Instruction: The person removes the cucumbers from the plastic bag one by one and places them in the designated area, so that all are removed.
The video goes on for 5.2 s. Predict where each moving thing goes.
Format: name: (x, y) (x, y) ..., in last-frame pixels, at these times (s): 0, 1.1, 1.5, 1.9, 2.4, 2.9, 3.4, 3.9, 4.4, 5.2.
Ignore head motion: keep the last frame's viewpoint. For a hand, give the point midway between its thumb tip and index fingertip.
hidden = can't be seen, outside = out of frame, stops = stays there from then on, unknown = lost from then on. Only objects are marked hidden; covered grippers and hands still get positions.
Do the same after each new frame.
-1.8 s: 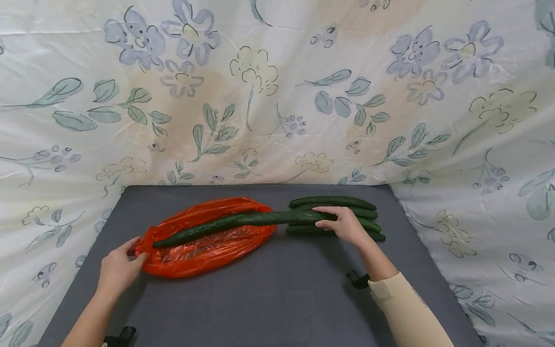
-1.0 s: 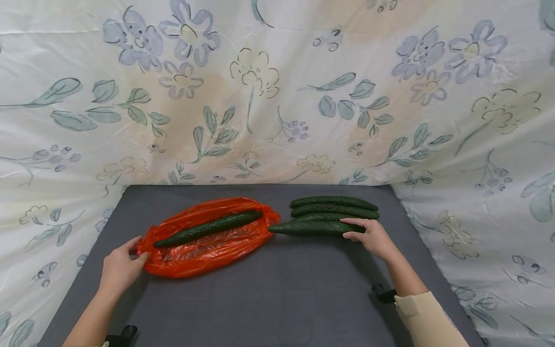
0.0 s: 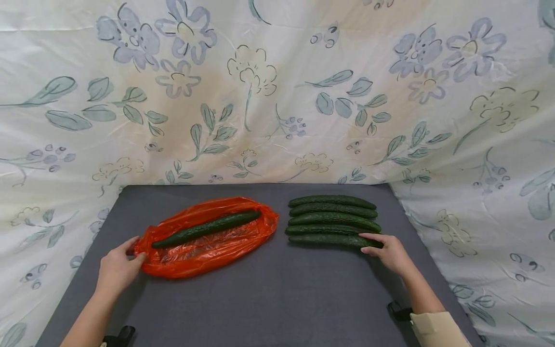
right hand: (363, 242) (366, 246) (366, 248) (365, 246) (366, 240) (356, 225) (336, 212) (315, 205) (286, 197) (238, 209)

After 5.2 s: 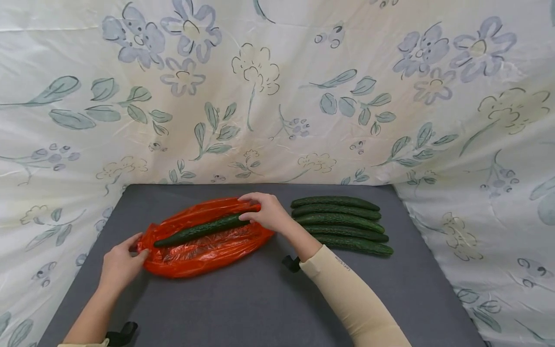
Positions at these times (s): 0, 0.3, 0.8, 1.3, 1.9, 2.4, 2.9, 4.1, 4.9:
dark green cucumber: (209, 227) (209, 227) (208, 227) (209, 227) (209, 229) (204, 228) (197, 226) (195, 208) (231, 201)
right hand: (240, 209) (227, 222) (219, 226) (226, 221) (229, 222) (228, 221) (224, 221) (228, 206) (261, 199)

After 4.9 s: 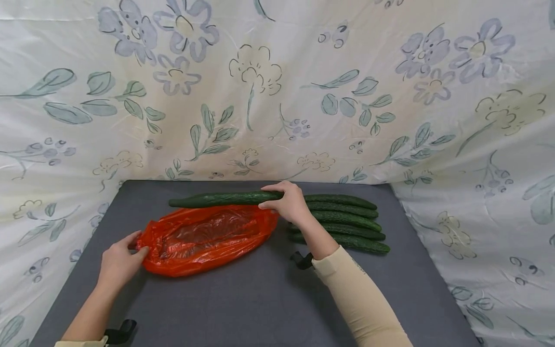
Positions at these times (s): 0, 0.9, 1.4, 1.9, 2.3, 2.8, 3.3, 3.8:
dark green cucumber: (232, 199) (273, 201) (295, 214) (310, 224) (320, 232) (328, 242) (333, 252) (333, 254)
right hand: (261, 197) (301, 202) (321, 214) (336, 225) (346, 234) (354, 246) (359, 254) (360, 259)

